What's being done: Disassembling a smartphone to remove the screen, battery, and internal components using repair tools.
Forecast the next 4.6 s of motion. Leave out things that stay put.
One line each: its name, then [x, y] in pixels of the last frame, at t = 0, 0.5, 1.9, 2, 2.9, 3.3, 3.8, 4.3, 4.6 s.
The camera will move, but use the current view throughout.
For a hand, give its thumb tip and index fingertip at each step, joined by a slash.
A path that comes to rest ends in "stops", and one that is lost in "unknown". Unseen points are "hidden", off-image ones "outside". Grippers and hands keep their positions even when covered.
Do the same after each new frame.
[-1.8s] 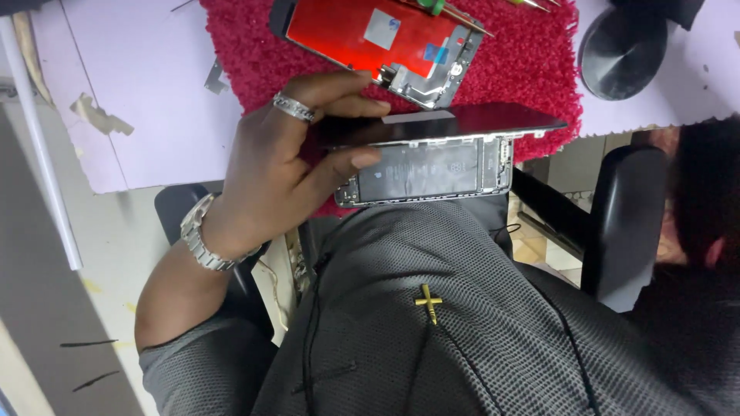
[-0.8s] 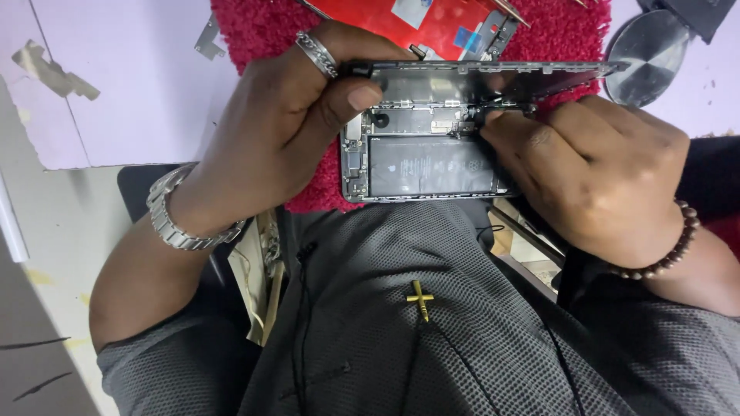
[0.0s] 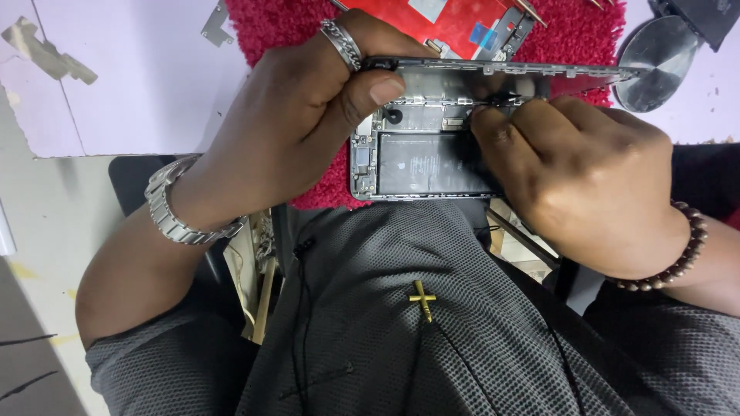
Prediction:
black phone screen with metal backplate: [491, 81] [501, 79] [503, 74] [501, 73] [500, 73] [499, 68] [499, 67] [501, 62] [503, 62]
left hand: [395, 79]/[414, 52] [395, 75]/[405, 56] [387, 74]/[413, 45] [388, 75]/[409, 44] [389, 72]/[405, 43] [388, 73]/[408, 39] [388, 72]/[411, 38] [391, 64]/[411, 35] [394, 62]/[413, 33]
right hand: [485, 122]/[490, 117] [492, 118]/[503, 116] [507, 103]/[564, 151] [506, 103]/[537, 133] [509, 106]/[507, 118] [513, 112]/[537, 124] [508, 111]/[493, 103] [494, 95]/[537, 139] [495, 91]/[527, 123]

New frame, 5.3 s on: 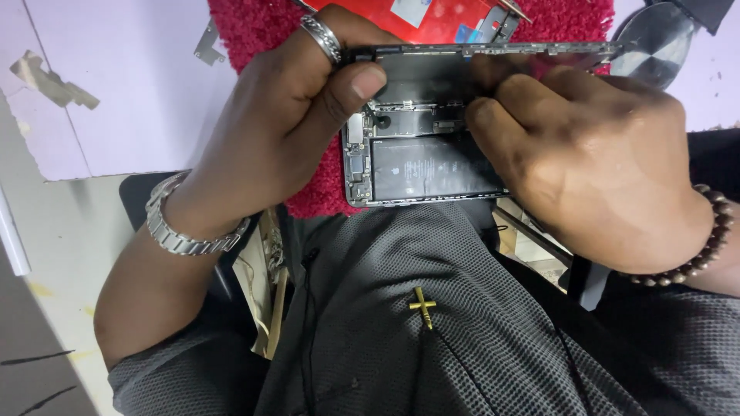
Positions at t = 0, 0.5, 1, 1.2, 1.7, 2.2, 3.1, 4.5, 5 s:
black phone screen with metal backplate: [474, 69] [475, 75] [476, 72] [477, 73] [463, 76] [428, 80] [437, 112] hidden hidden
left hand: [373, 71]/[390, 54] [373, 77]/[382, 55] [375, 79]/[388, 54] [376, 78]/[390, 58] [365, 87]/[390, 42] [359, 84]/[379, 31] [354, 109]/[349, 103] unknown
right hand: [489, 97]/[490, 108] [477, 116]/[487, 123] [481, 124]/[477, 111] [506, 119]/[516, 123] [388, 146]/[444, 177] [368, 124]/[409, 159] [381, 113]/[389, 124] [384, 97]/[415, 114] [384, 133]/[392, 129]

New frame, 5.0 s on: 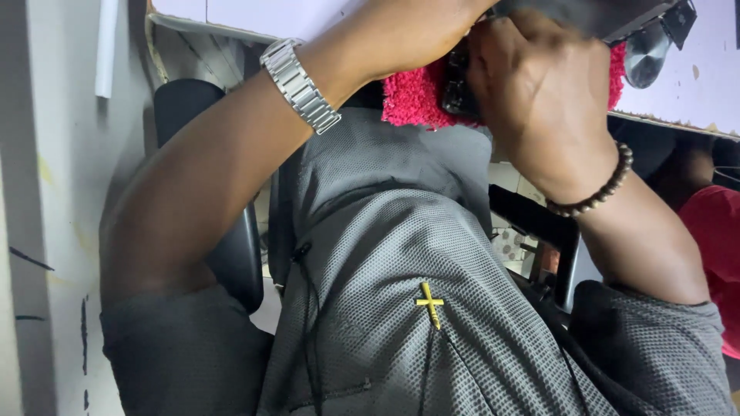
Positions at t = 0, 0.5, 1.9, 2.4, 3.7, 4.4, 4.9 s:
small flat metal pry tool: hidden hidden [493, 45] [485, 54] [487, 64] [641, 89] [642, 57]
right hand: [477, 55]/[489, 50] [554, 70]/[577, 10] [511, 45]/[500, 42] [501, 58]/[491, 56] [495, 66]/[498, 70] [648, 98]/[665, 98] [652, 61]/[649, 67]

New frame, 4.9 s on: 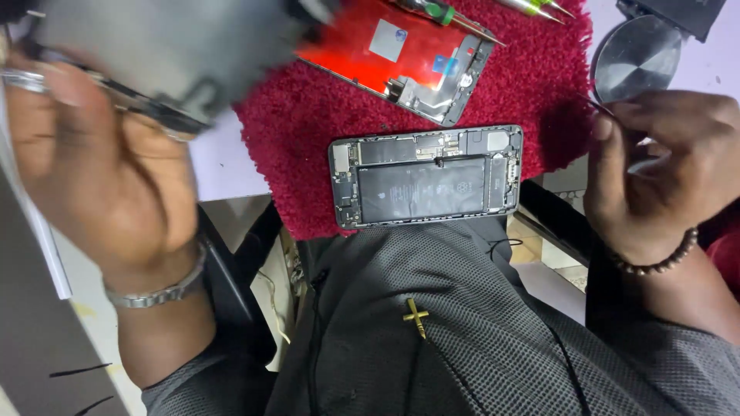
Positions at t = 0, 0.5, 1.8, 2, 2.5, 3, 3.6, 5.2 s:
black phone screen with metal backplate: [173, 52] [88, 79] [139, 90] [133, 89] [137, 66] stops
open phone body: [425, 177] [425, 177] [425, 177] [431, 171] [474, 240] [392, 169] [372, 177] [410, 107]
black phone battery: [421, 191] [421, 191] [421, 191] [421, 191] [469, 268] [416, 192] [395, 197] [432, 121]
small flat metal pry tool: [601, 107] [548, 93] [478, 189] [469, 202] [520, 238] [532, 154] [461, 202] [488, 140]
left hand: [72, 76]/[82, 58] [10, 126]/[29, 167] [36, 117]/[50, 79] [30, 138]/[30, 68] [355, 247]/[360, 185] [372, 209]/[438, 143] [320, 224]/[431, 153] [355, 146]/[341, 152]
right hand: [609, 117]/[618, 114] [561, 95]/[578, 105] [465, 275]/[463, 259] [478, 208]/[492, 238] [524, 246]/[530, 256] [556, 170]/[503, 131] [466, 218]/[487, 208] [496, 154]/[509, 170]

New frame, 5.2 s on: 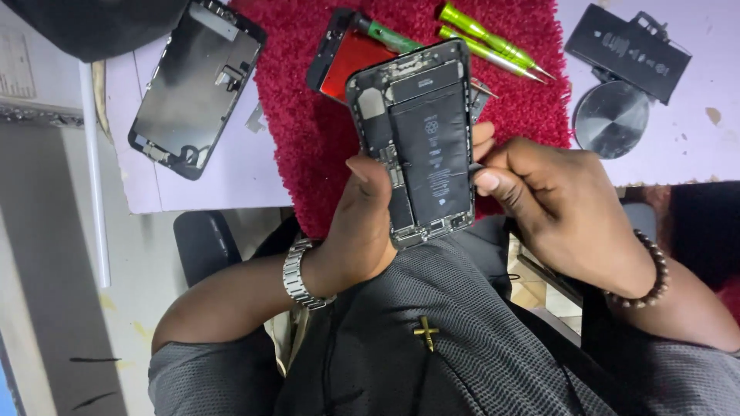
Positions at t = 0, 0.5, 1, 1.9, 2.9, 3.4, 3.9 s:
open phone body: [414, 143] [419, 150] [410, 159] [435, 167] [439, 173] [431, 169] [381, 166]
black phone battery: [432, 156] [436, 165] [426, 177] [447, 183] [451, 190] [456, 192] [503, 200]
small flat metal pry tool: [475, 171] [473, 191] [465, 204] hidden hidden hidden hidden
left hand: [363, 173]/[351, 178] [366, 172]/[361, 181] [356, 188]/[335, 188] [357, 151]/[444, 139] [391, 174]/[439, 117] [375, 157]/[385, 164] [369, 156]/[346, 95]
right hand: [480, 182]/[493, 198] [478, 182]/[502, 221] [466, 214]/[481, 224] [438, 218]/[484, 239] [439, 222]/[458, 250] [456, 226]/[461, 251] [473, 228]/[455, 230]

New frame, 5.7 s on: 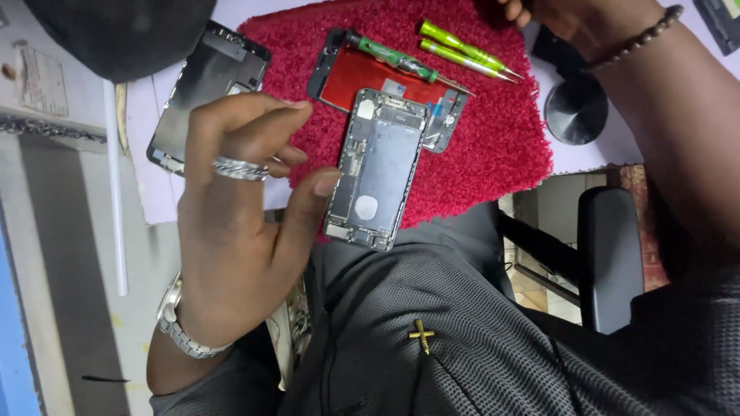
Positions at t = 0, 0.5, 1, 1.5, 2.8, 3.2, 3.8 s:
open phone body: [376, 169] [376, 169] [376, 169] [376, 169] [376, 169] [393, 185] [411, 212]
black phone battery: hidden hidden [475, 39] [510, 53] hidden hidden hidden
black phone battery with protruding flex cable: [557, 53] [557, 53] [557, 53] [557, 53] [557, 53] [575, 63] hidden
left hand: [322, 170]/[303, 111] [365, 196]/[324, 187] [437, 146]/[409, 86] [490, 85]/[484, 72] [411, 148]/[375, 67] [413, 244]/[343, 202] [387, 258]/[347, 204]

